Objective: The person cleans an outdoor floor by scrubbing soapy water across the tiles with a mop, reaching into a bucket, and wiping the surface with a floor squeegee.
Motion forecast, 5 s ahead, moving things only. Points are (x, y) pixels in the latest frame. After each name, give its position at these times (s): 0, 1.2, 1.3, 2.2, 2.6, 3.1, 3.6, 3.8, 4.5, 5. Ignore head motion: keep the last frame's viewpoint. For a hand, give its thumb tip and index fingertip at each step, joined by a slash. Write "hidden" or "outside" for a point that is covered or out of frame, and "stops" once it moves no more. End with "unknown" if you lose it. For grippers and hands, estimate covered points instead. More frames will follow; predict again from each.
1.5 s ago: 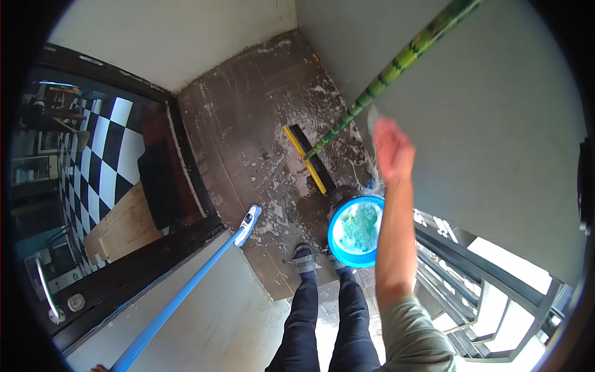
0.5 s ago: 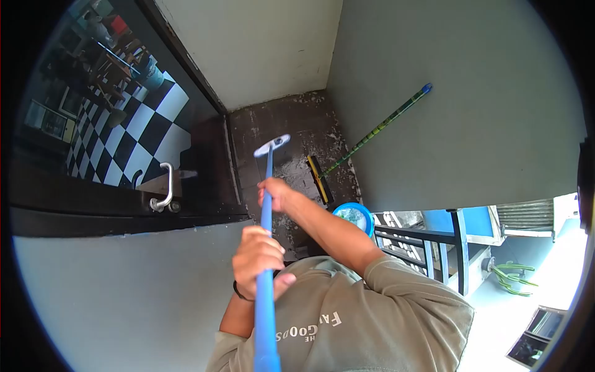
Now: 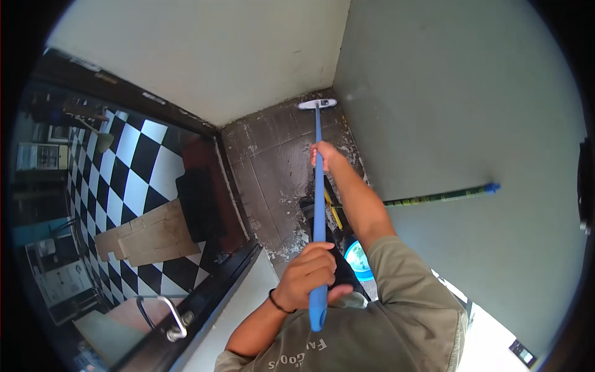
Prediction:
blue-handled scrub brush with white head: (319, 191) hidden hidden (178, 184) (197, 158) (199, 72) (214, 30) (218, 14) (217, 56) (261, 147)

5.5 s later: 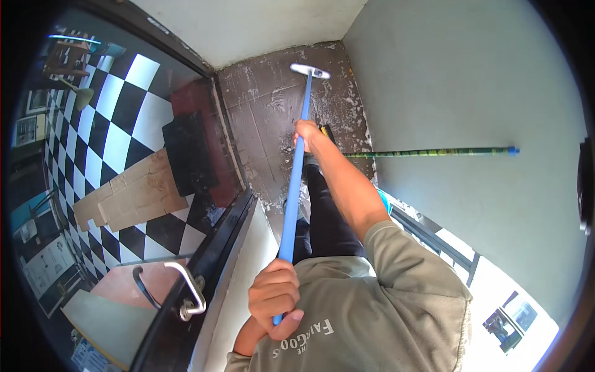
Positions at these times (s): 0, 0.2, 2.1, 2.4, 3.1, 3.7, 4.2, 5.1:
blue-handled scrub brush with white head: (296, 177) (304, 203) hidden (344, 155) (334, 289) (362, 302) (383, 293) (382, 217)
yellow floor squeegee with green handle: (409, 153) (409, 153) hidden (365, 141) (362, 206) (372, 221) (386, 261) (419, 275)
left hand: (305, 309)/(289, 305) (312, 341)/(301, 334) unknown

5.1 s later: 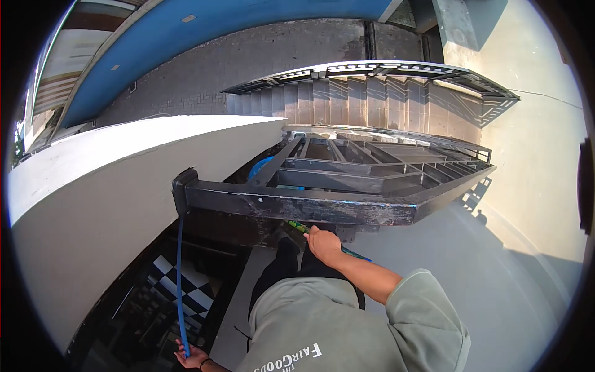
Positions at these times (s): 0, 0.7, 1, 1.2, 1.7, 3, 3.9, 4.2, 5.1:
blue-handled scrub brush with white head: (179, 260) (174, 268) (168, 280) (165, 290) (171, 331) (161, 360) (140, 304) (150, 315) (152, 358)
yellow floor squeegee with green handle: (297, 226) (350, 243) (281, 224) (263, 237) (244, 259) (178, 241) (193, 215) (173, 224) (205, 226)
left hand: (174, 353)/(183, 353) (169, 343)/(175, 344) (164, 344)/(172, 346) (164, 347)/(172, 348) (178, 352)/(185, 352) outside (136, 360)/(142, 361) outside outside
right hand: (306, 235)/(315, 234) (309, 229)/(314, 220) (310, 242)/(325, 243) (294, 256)/(310, 258) (270, 274)/(287, 277) (197, 249)/(212, 243) (217, 231)/(231, 226) (187, 233)/(200, 228) (236, 230)/(243, 220)

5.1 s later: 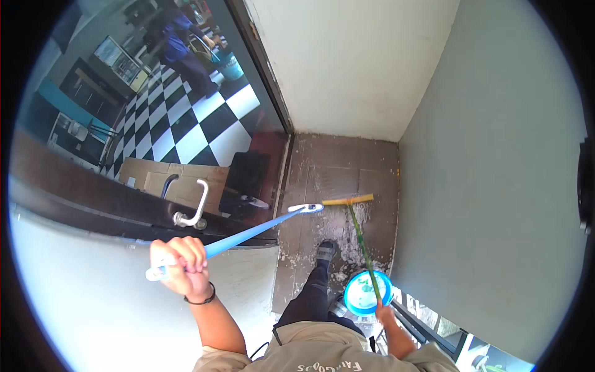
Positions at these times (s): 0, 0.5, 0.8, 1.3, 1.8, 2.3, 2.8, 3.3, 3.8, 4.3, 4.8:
blue-handled scrub brush with white head: (249, 233) (209, 255) (213, 181) (242, 221) (229, 302) (217, 231) (214, 275) (223, 342) (217, 330) (201, 329) (260, 320)
yellow floor squeegee with green handle: (365, 254) (366, 257) (329, 182) (332, 208) (357, 277) (314, 181) (323, 238) (346, 290) (313, 262) (330, 314) (370, 230)
left hand: (169, 259)/(176, 262) (158, 277)/(165, 283) (147, 226)/(157, 235) (144, 280)/(154, 286) (129, 360)/(144, 358) (114, 276)/(129, 274) (125, 316)/(133, 316) outside outside (137, 365)/(145, 361) outside
right hand: (378, 303)/(380, 304) (383, 302)/(386, 312) (342, 218)/(345, 223) (342, 240)/(347, 250) (375, 315)/(379, 325) (320, 200)/(325, 211) (335, 266)/(340, 277) (372, 325)/(377, 332) (320, 285)/(325, 293) (345, 356)/(351, 364) (372, 253)/(373, 261)

